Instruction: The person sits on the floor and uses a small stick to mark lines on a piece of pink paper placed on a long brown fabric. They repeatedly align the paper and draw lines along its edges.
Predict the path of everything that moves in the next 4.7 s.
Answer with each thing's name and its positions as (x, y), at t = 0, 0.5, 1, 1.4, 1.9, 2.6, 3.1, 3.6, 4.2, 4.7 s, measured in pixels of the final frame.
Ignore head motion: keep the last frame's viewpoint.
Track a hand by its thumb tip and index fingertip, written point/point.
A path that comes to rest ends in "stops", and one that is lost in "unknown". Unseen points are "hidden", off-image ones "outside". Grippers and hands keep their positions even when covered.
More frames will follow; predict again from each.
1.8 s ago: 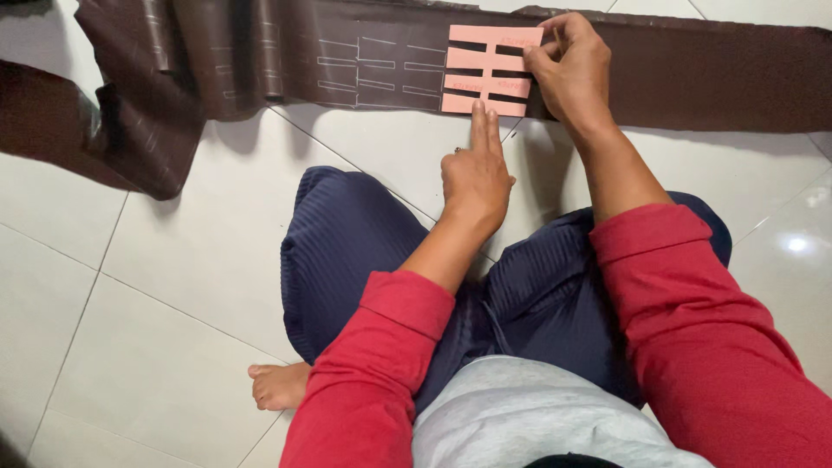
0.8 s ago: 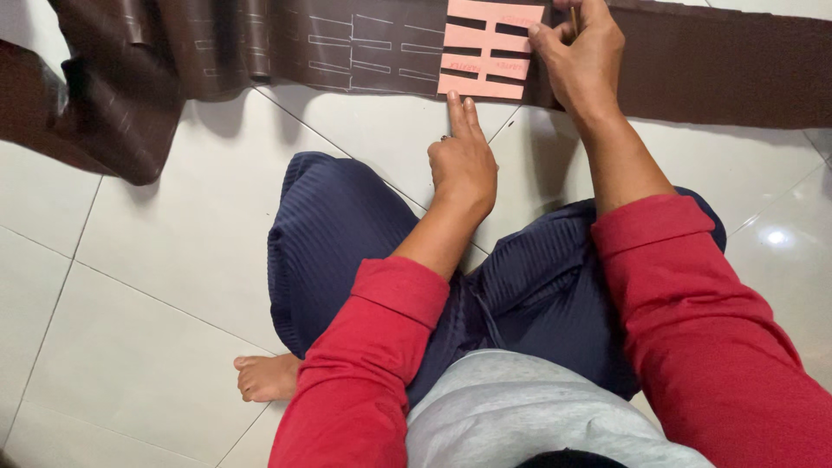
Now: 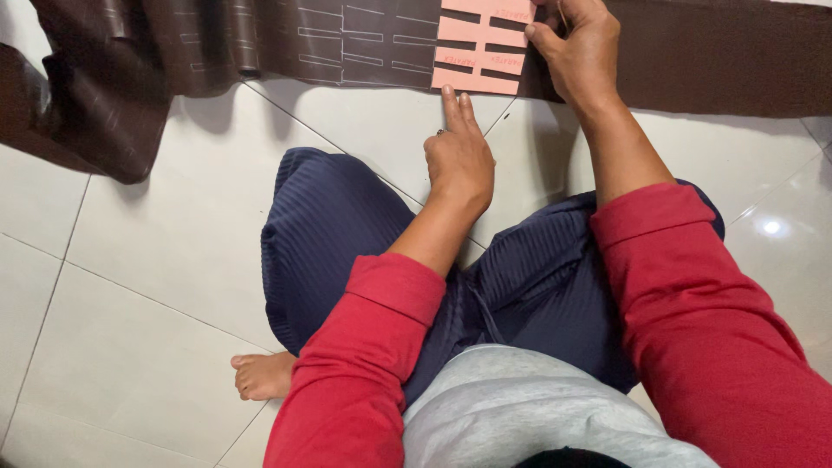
pink slotted paper template: (482, 43) (484, 44) (478, 44) (478, 48) (488, 44) (506, 36) (507, 36) (504, 38) stops
thin marking stick: (564, 18) (565, 17) (572, 11) (579, 6) outside (472, 46) (468, 58) (498, 60) (465, 55) (481, 43)
left hand: (467, 154)/(456, 97) (468, 153)/(458, 101) (469, 151)/(481, 87) (467, 146)/(487, 86) (475, 145)/(500, 84) (499, 135)/(496, 98) (506, 138)/(495, 113) (499, 139)/(517, 80) (510, 135)/(499, 133) (495, 141)/(509, 91)
right hand: (528, 24)/(535, 1) (530, 24)/(538, 1) (524, 26)/outside (523, 30)/outside outside (487, 39)/(487, 42) (481, 46)/(484, 51) (507, 45)/(514, 49) (475, 45)/(480, 43) (495, 34)/(501, 34)

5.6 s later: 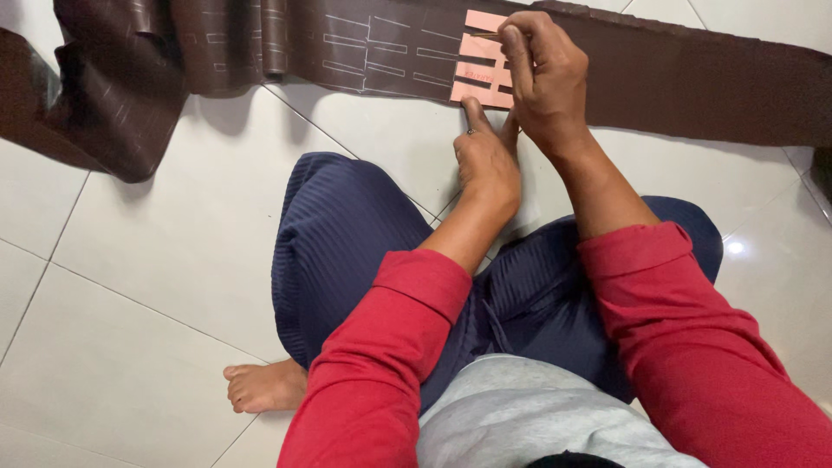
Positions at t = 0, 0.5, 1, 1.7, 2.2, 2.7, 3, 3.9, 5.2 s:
thin marking stick: (490, 35) (477, 39) (479, 34) (523, 43) (559, 52) (550, 63) (551, 64) (519, 70) (538, 89)
left hand: (492, 153)/(508, 98) (490, 157)/(505, 103) (490, 160)/(504, 105) (487, 158)/(505, 97) (479, 163)/(503, 100) (481, 162)/(502, 99) (480, 164)/(502, 99) (480, 166)/(500, 100) (474, 167)/(498, 98)
right hand: (509, 28)/(507, 32) (493, 38)/(493, 36) (496, 34)/(497, 35) (544, 33)/(542, 34) (582, 40)/(578, 45) (570, 51)/(569, 55) (568, 49)/(568, 53) (532, 60)/(538, 62) (548, 78)/(553, 82)

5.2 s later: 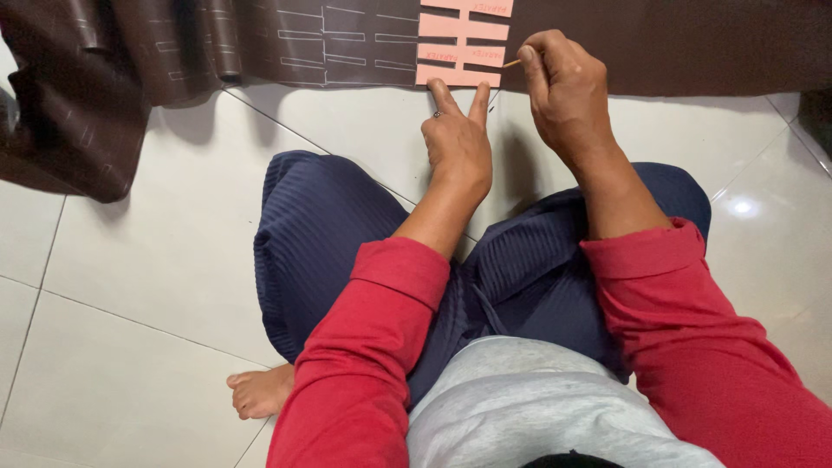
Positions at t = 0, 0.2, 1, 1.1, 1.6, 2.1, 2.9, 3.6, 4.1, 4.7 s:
thin marking stick: (514, 62) (514, 63) (491, 70) (502, 71) (505, 86) (466, 36) (465, 45) (502, 81) (441, 82) (484, 80)
left hand: (460, 151)/(476, 77) (460, 150)/(477, 77) (461, 154)/(473, 79) (460, 153)/(473, 77) (456, 147)/(474, 76) (466, 146)/(477, 79) (465, 141)/(480, 75) (433, 61)/(438, 61) stops
right hand: (523, 49)/(528, 53) (522, 50)/(527, 52) (501, 64)/(505, 64) (512, 62)/(516, 62) (514, 69)/(518, 71) (481, 36)/(482, 32) (480, 41)/(481, 37) (517, 78)/(515, 75) (461, 88)/(456, 78) (497, 78)/(495, 76)

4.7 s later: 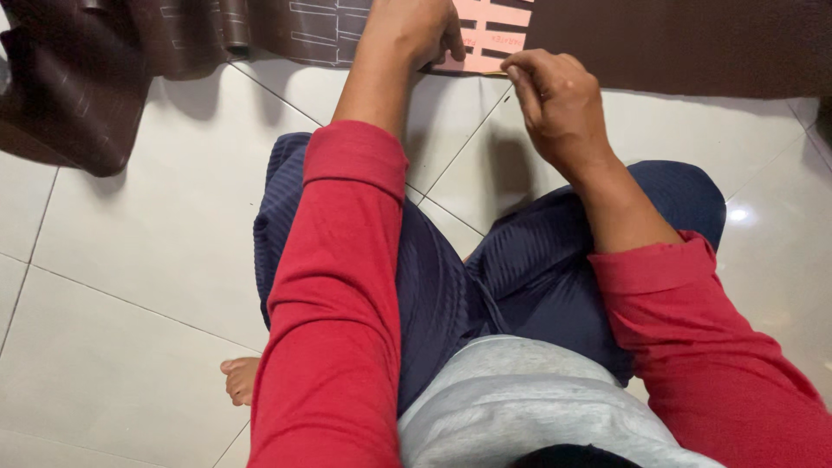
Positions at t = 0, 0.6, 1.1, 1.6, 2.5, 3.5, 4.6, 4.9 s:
pink slotted paper template: (480, 29) (474, 22) (482, 35) (528, 47) (469, 50) stops
long brown fabric strip: (359, 23) (359, 23) outside (310, 31) (347, 36) stops
left hand: (443, 52)/(456, 45) (426, 30)/outside (390, 35)/outside (289, 73)/outside (488, 156)/(449, 103) (480, 162)/(451, 109) (464, 161)/(476, 86) (461, 151)/(478, 86)
right hand: (513, 69)/(511, 67) (517, 34)/outside (530, 28)/(544, 7) (576, 17)/(582, 8) (511, 16)/(520, 8) (515, 14)/outside (518, 13)/(524, 7) (518, 14)/(524, 9)

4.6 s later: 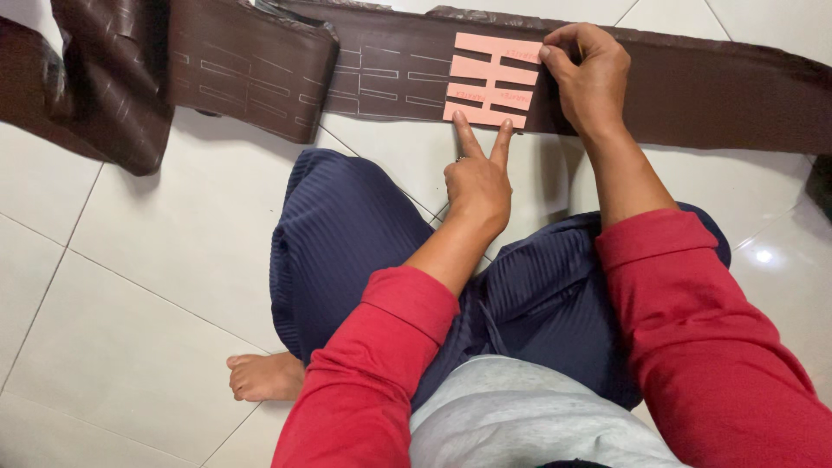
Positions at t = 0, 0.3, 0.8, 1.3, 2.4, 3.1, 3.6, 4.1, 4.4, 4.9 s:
pink slotted paper template: (493, 79) (492, 80) (493, 80) (494, 81) (504, 74) stops
thin marking stick: hidden hidden hidden hidden (488, 86) (471, 92) (498, 94) (469, 88) (471, 77) (506, 75)
left hand: (483, 184)/(501, 114) (482, 174)/(503, 113) (486, 175)/(504, 114) (485, 175)/(503, 116) (505, 166)/(514, 112) (509, 169)/(506, 126) (508, 166)/(517, 108) (506, 175)/(502, 135) (506, 177)/(503, 134) (507, 170)/(518, 109)
right hand: (546, 49)/(552, 43) (546, 49)/(552, 45) (546, 49)/(551, 45) (547, 49)/(552, 45) (513, 73)/(506, 78) (486, 92)/(486, 89) (506, 83)/(510, 83) (482, 82)/(485, 79) (486, 75)/(487, 73) (517, 57)/(522, 61)

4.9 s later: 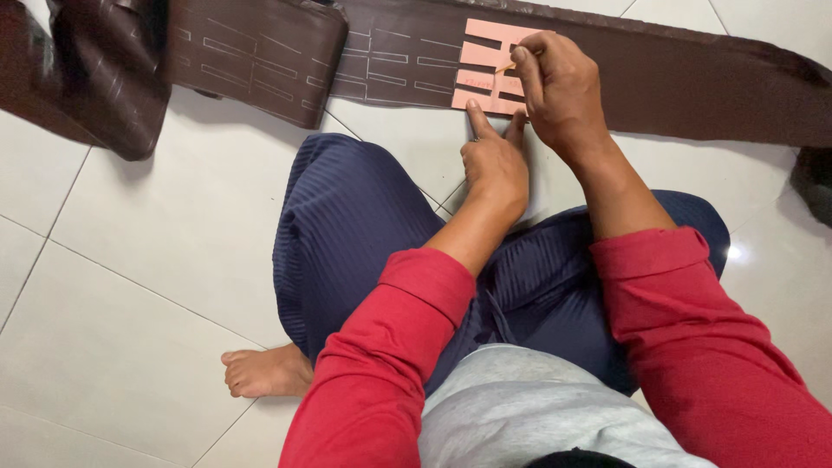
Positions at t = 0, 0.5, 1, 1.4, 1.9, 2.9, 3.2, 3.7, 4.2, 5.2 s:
thin marking stick: (507, 68) (473, 63) (473, 43) (506, 49) (524, 53) (555, 62) (550, 74) (548, 73) (514, 77) (538, 101)
left hand: (502, 164)/(513, 104) (503, 167)/(501, 129) (505, 163)/(504, 134) (503, 165)/(514, 107) (498, 165)/(511, 103) (489, 173)/(506, 105) (487, 173)/(505, 105) (484, 177)/(505, 111) (489, 171)/(505, 105) (484, 171)/(503, 104)
right hand: (518, 50)/(523, 54) (484, 53)/(489, 52) (485, 47)/(488, 43) (518, 40)/(519, 41) (542, 42)/(543, 45) (575, 56)/(571, 59) (567, 62)/(568, 64) (558, 59)/(561, 65) (530, 71)/(532, 73) (552, 89)/(554, 90)

